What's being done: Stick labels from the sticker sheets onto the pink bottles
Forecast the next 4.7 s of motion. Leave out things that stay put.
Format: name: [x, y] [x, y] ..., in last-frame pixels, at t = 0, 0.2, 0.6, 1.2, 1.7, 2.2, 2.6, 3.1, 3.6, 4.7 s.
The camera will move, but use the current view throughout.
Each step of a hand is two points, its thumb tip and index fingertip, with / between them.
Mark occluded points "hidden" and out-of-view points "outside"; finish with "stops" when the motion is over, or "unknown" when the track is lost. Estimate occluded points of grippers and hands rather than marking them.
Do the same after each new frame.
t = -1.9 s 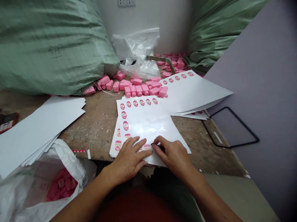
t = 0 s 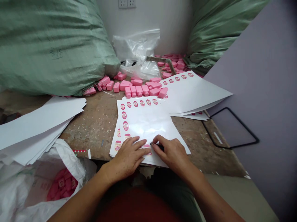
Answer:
black pointed peeling tool: [159, 146] [159, 146] [159, 146] [160, 146] [159, 146] [156, 157] [156, 155] stops
pink and cream label: [147, 149] [147, 149] [147, 149] [147, 149] [147, 149] [147, 149] [147, 149] [147, 149] [147, 149] [148, 138]
left hand: [142, 157]/[150, 151] [142, 157]/[150, 151] [142, 157]/[150, 151] [142, 157]/[150, 150] [142, 156]/[148, 151] [141, 162]/[144, 151] [139, 160]/[145, 155] [138, 159]/[146, 155] [138, 159]/[146, 155] [140, 139]/[138, 134]
right hand: [154, 143]/[154, 144] [154, 143]/[154, 144] [155, 143]/[154, 145] [155, 144]/[154, 145] [156, 145]/[154, 144] [156, 157]/[152, 157] [155, 155]/[152, 155] [155, 154]/[151, 154] [154, 154]/[151, 154] [156, 154]/[147, 145]

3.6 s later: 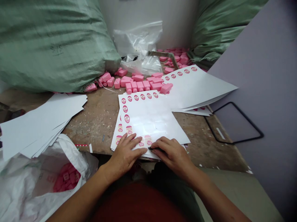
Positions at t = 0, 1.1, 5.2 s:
black pointed peeling tool: [155, 149] [155, 148] [163, 133]
pink and cream label: [148, 141] [148, 132] [148, 132]
left hand: [138, 153]/[146, 150] [140, 133]/[138, 128] [99, 95]/[97, 91]
right hand: [155, 148]/[152, 149] [156, 148]/[147, 139] [157, 134]/[154, 132]

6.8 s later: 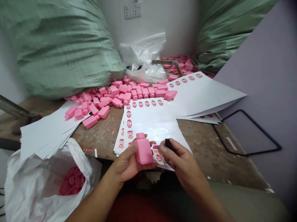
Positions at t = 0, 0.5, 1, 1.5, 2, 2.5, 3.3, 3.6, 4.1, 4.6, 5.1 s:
black pointed peeling tool: [168, 144] [173, 147] [186, 149] [173, 145] [160, 149] [159, 148] [159, 148] [158, 150] [160, 140] [153, 144] [154, 143]
small pink bottle: [144, 149] [149, 159] [145, 146] [141, 151] [143, 154] [143, 154] [143, 153] [143, 153] [141, 159] hidden hidden
pink and cream label: [158, 155] [158, 153] [164, 147] [158, 153] [147, 155] [146, 155] [146, 153] [145, 152] [142, 156] hidden hidden
left hand: [141, 143]/[146, 139] [155, 169]/[151, 153] [148, 151]/[141, 138] [148, 150]/[139, 134] [134, 136]/[143, 137] [134, 137]/[143, 138] [148, 149]/[144, 137] [151, 154]/[145, 139] [153, 171]/[140, 138] [79, 141]/[76, 129] [90, 121]/[84, 116]
right hand: [158, 145]/[162, 151] [164, 148]/[163, 152] [175, 144]/[175, 148] [159, 144]/[163, 152] [148, 147]/[153, 155] [147, 146]/[152, 154] [149, 146]/[151, 153] [150, 145]/[152, 137] [149, 140]/[149, 142] [143, 144]/[144, 144] [149, 141]/[148, 142]

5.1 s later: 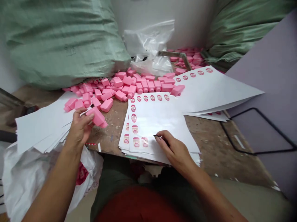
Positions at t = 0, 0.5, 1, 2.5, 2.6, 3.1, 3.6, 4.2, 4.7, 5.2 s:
black pointed peeling tool: [163, 139] [156, 139] [157, 138] [155, 138] [154, 138] [155, 138] [151, 138] [166, 142] [166, 143] [167, 145]
small pink bottle: [97, 117] [139, 145] [146, 158] [136, 140] [131, 137] [131, 138] [127, 135] [135, 142] [144, 149] [143, 147]
pink and cream label: [145, 142] [145, 142] [145, 142] [145, 142] [145, 142] [145, 142] [144, 143] [149, 150] [146, 148] [146, 147]
left hand: [93, 114]/[86, 109] [145, 150]/[145, 138] [144, 164]/[148, 150] [142, 142]/[141, 137] [137, 134]/[136, 132] [137, 133]/[135, 131] [129, 128]/[134, 129] [132, 128]/[134, 124] [130, 129]/[143, 129] [150, 143]/[143, 129]
right hand: [157, 138]/[155, 138] [154, 137]/[152, 138] [153, 136]/[152, 139] [152, 137]/[151, 139] [152, 137]/[151, 139] [150, 137]/[150, 139] [147, 136]/[151, 140] [151, 139]/[161, 147] [151, 138]/[157, 146] [152, 138]/[157, 146]

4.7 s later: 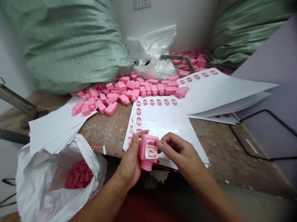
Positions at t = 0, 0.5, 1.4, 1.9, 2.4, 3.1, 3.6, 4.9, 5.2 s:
black pointed peeling tool: [171, 146] [172, 148] [162, 141] [162, 147] [157, 145] stops
small pink bottle: [111, 109] [111, 109] [111, 109] [113, 109] [133, 135] [145, 166] [145, 165] [144, 162] [142, 161]
left hand: [135, 132]/[148, 132] [155, 145]/[147, 132] [92, 144]/[90, 130] [116, 112]/[108, 107] [141, 141]/[138, 132] [135, 174]/[148, 150] stops
right hand: [156, 141]/[162, 149] [157, 140]/[162, 149] [152, 140]/[156, 137] [154, 144]/[152, 145] stops

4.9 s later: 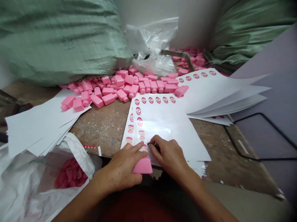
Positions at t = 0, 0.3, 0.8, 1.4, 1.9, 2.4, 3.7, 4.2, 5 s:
black pointed peeling tool: [155, 146] [156, 146] [153, 147] [177, 145] [180, 146] [178, 146] [164, 137] [156, 138] [152, 132]
small pink bottle: [143, 165] [142, 164] [136, 131] [145, 139] [155, 152] [155, 152] hidden hidden hidden
small pink bottle: [97, 101] [97, 101] [97, 101] [97, 101] [97, 101] [97, 101] [95, 102] [117, 115] [142, 148]
pink and cream label: [145, 148] [145, 148] [145, 151] [169, 160] [169, 161] [168, 159] hidden hidden hidden
left hand: [136, 177]/[148, 155] [136, 177]/[147, 154] [144, 129]/[142, 125] [151, 135]/[148, 127] [141, 129]/[157, 135] [158, 143]/[157, 137] [89, 107]/[96, 100] [114, 122]/[117, 111] [135, 154]/[145, 140]
right hand: [152, 143]/[152, 146] [153, 144]/[152, 146] [148, 145]/[151, 146] [162, 141]/[169, 148] [163, 141]/[170, 148] [161, 141]/[168, 148] [156, 139]/[156, 137] [153, 136]/[150, 136] [149, 131]/[148, 131]

